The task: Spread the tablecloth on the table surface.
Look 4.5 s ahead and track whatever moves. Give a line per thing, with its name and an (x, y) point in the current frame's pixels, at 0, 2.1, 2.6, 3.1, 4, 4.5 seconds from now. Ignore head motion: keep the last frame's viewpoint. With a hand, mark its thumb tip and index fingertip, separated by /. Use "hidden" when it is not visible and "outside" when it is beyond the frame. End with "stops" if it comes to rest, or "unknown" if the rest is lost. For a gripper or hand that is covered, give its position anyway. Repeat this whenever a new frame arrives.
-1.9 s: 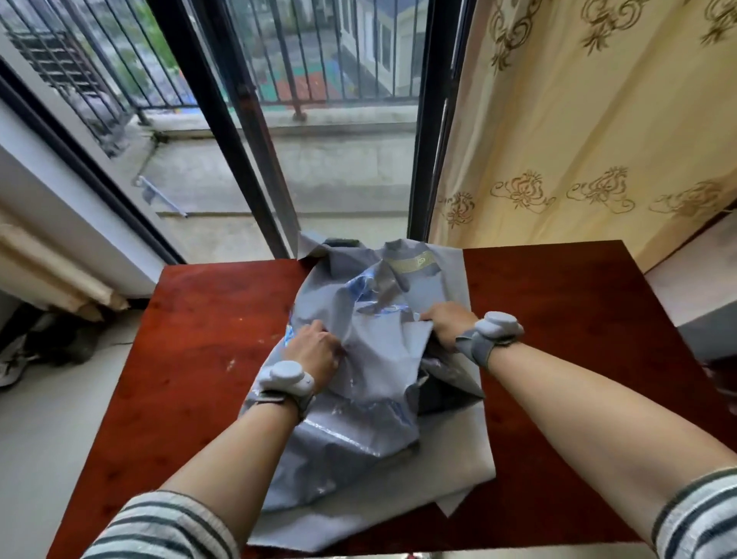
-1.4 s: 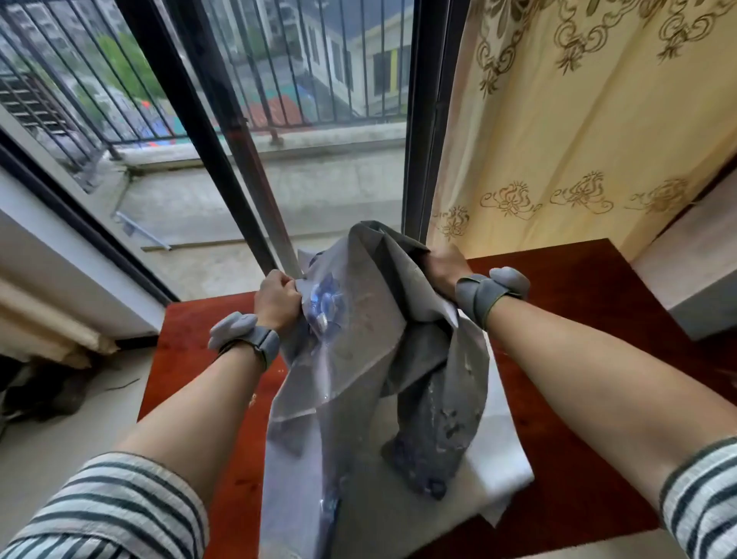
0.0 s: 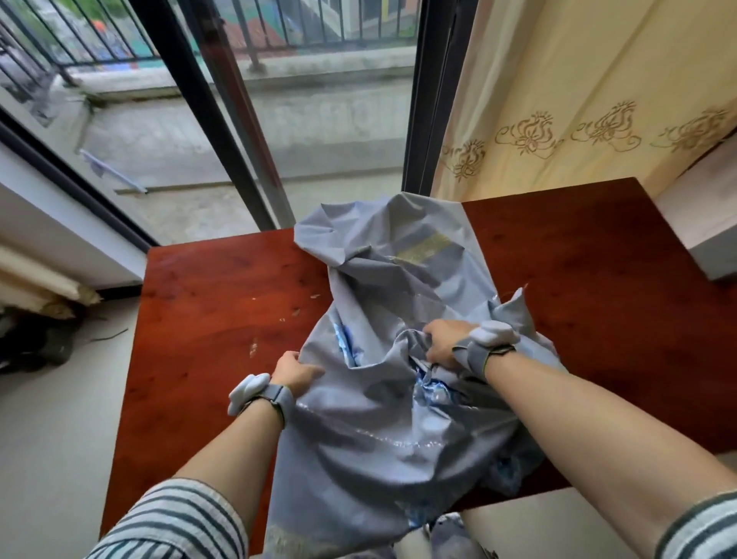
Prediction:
gray tablecloth with blue flowers: (397, 369) (481, 304) (483, 351) (479, 355) (458, 375) (452, 383)
left hand: (322, 374)/(307, 367) (355, 327)/(360, 334) (401, 392)/(376, 379) (399, 342)/(399, 366) (370, 426)/(353, 408) (337, 389)/(347, 382)
right hand: (428, 353)/(430, 350) (513, 137)/(503, 156) (551, 285)/(550, 274) (459, 319)/(451, 266) (476, 288)/(480, 273) (434, 337)/(410, 277)

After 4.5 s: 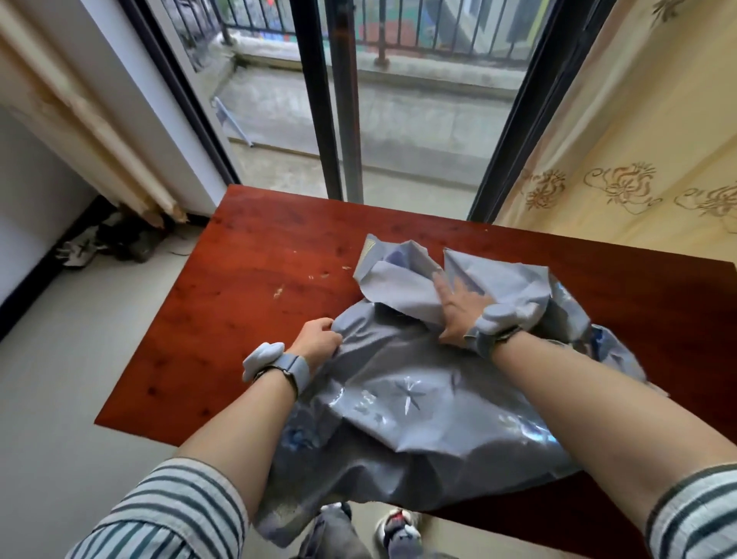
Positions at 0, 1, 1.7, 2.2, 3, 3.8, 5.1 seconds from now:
gray tablecloth with blue flowers: (438, 386) (432, 382) (401, 330) (322, 309) (343, 335) (374, 321) (418, 344)
left hand: (331, 347)/(341, 344) (314, 339)/(306, 328) (237, 255)/(244, 249) (165, 253)/(167, 260) (297, 242)/(293, 240) (539, 373)/(536, 323) (493, 301)/(493, 294)
right hand: (437, 339)/(437, 277) (409, 331)/(414, 272) (364, 154)/(369, 165) (278, 209)/(278, 204) (403, 237)/(400, 238) (622, 406)/(640, 399) (625, 372)/(631, 399)

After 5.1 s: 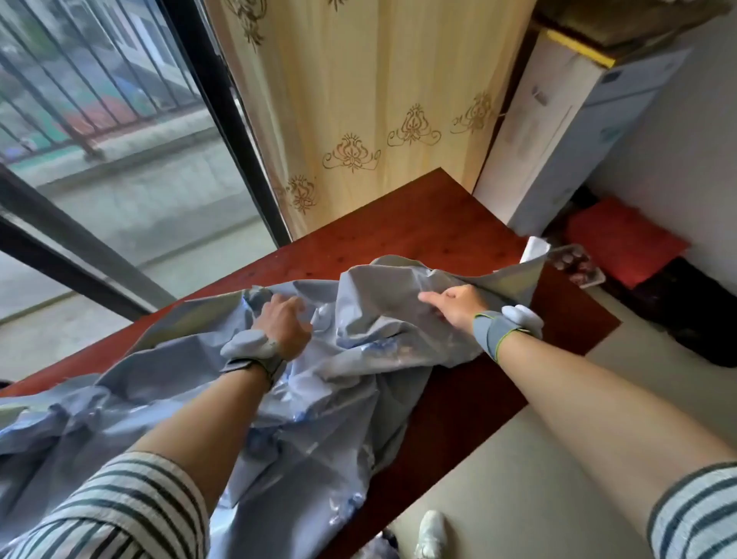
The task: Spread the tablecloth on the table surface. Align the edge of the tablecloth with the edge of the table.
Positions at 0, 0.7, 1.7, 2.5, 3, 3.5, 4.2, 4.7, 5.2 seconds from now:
gray tablecloth with blue flowers: (271, 409) (241, 392) (298, 343) (313, 307) (329, 279) (351, 282) (353, 306) (374, 276) (400, 270)
left hand: (303, 321)/(302, 314) (346, 359)/(357, 351) (351, 327)/(346, 322) (367, 275)/(366, 280) (381, 223)/(377, 230) (436, 222)/(433, 226) (491, 331)/(465, 311) (462, 245)/(433, 226) (458, 252)/(435, 230)
right hand: (416, 299)/(433, 312) (386, 313)/(398, 275) (472, 303)/(494, 301) (467, 218)/(470, 222) (464, 170)/(459, 175) (498, 201)/(510, 201) (560, 225)/(559, 236) (542, 169)/(540, 174) (508, 217)/(507, 207)

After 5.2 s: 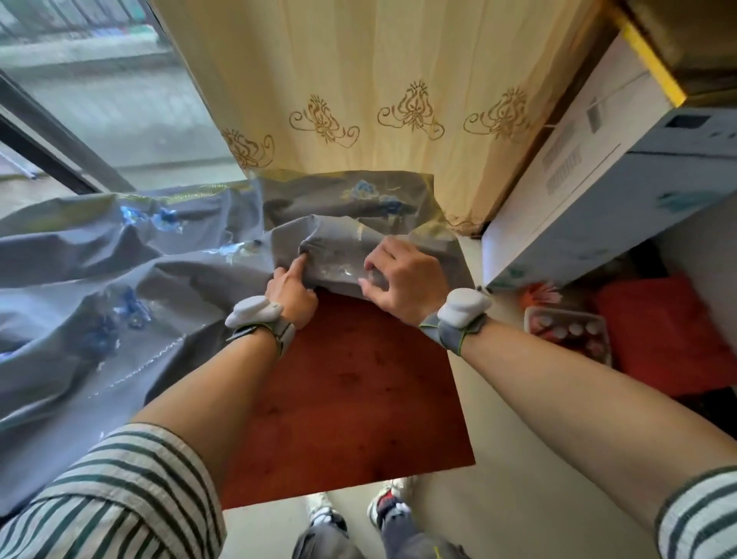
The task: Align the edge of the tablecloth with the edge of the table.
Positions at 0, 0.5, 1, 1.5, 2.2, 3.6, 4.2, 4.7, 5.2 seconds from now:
gray tablecloth with blue flowers: (161, 294) (160, 297) (158, 277) (134, 310) (157, 366) (178, 346) (205, 312) (192, 263) (177, 261)
left hand: (311, 291)/(303, 253) (282, 332)/(275, 320) (262, 311)/(272, 314) (244, 335)/(244, 346) (313, 461)/(299, 467) (337, 297)/(331, 274) (336, 266)/(318, 253) (320, 189)/(319, 193) (295, 198)/(286, 195)
right hand: (362, 279)/(373, 264) (393, 282)/(392, 269) (384, 206)/(392, 223) (349, 339)/(349, 300) (419, 415)/(428, 409) (430, 265)/(434, 264) (412, 235)/(418, 242) (410, 156)/(413, 166) (381, 201)/(387, 182)

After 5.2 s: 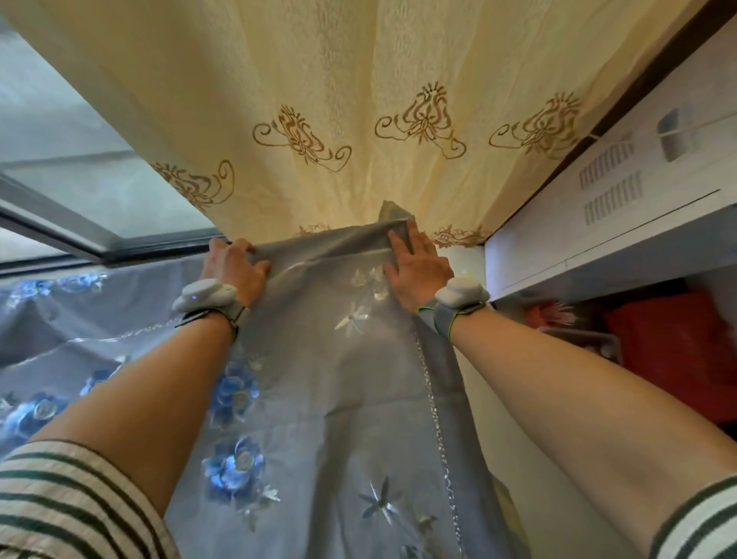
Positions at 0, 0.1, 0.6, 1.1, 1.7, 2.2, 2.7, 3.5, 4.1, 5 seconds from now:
gray tablecloth with blue flowers: (81, 403) (79, 399) (77, 426) (87, 476) (54, 506) (50, 552) outside outside outside outside
left hand: (264, 261)/(251, 253) (263, 255)/(257, 253) (282, 256)/(266, 236) (302, 335)/(287, 293) (318, 452)/(299, 398) (315, 488)/(296, 434) outside outside outside outside
right hand: (386, 260)/(393, 230) (387, 259)/(393, 228) (380, 257)/(390, 224) (369, 324)/(385, 282) (381, 412)/(401, 362) (404, 438)/(417, 384) outside outside outside outside

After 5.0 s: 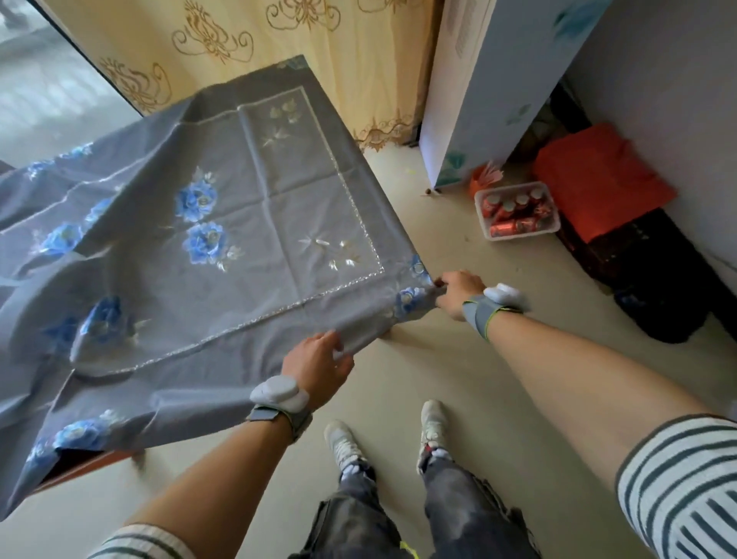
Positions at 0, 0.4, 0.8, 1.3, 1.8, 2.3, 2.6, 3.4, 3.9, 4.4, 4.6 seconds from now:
gray tablecloth with blue flowers: (98, 282) (128, 278) (110, 286) (73, 309) (50, 319) (57, 311) (53, 318) (7, 355) outside (30, 343) (9, 346)
left hand: (352, 351)/(338, 351) (366, 361)/(363, 355) (337, 366)/(333, 359) (295, 365)/(300, 370) (136, 424)/(137, 423) (46, 470)/(52, 481) (54, 477)/(51, 475) outside outside (72, 524)/(80, 530) (63, 531)/(70, 549)
right hand: (440, 296)/(441, 286) (466, 292)/(464, 291) (465, 303)/(481, 301) (387, 279)/(378, 254) (253, 315)/(244, 288) (183, 360)/(183, 328) (186, 352)/(194, 336) (242, 405)/(234, 405) (232, 382)/(210, 391) (273, 452)/(291, 455) (252, 454)/(267, 453)

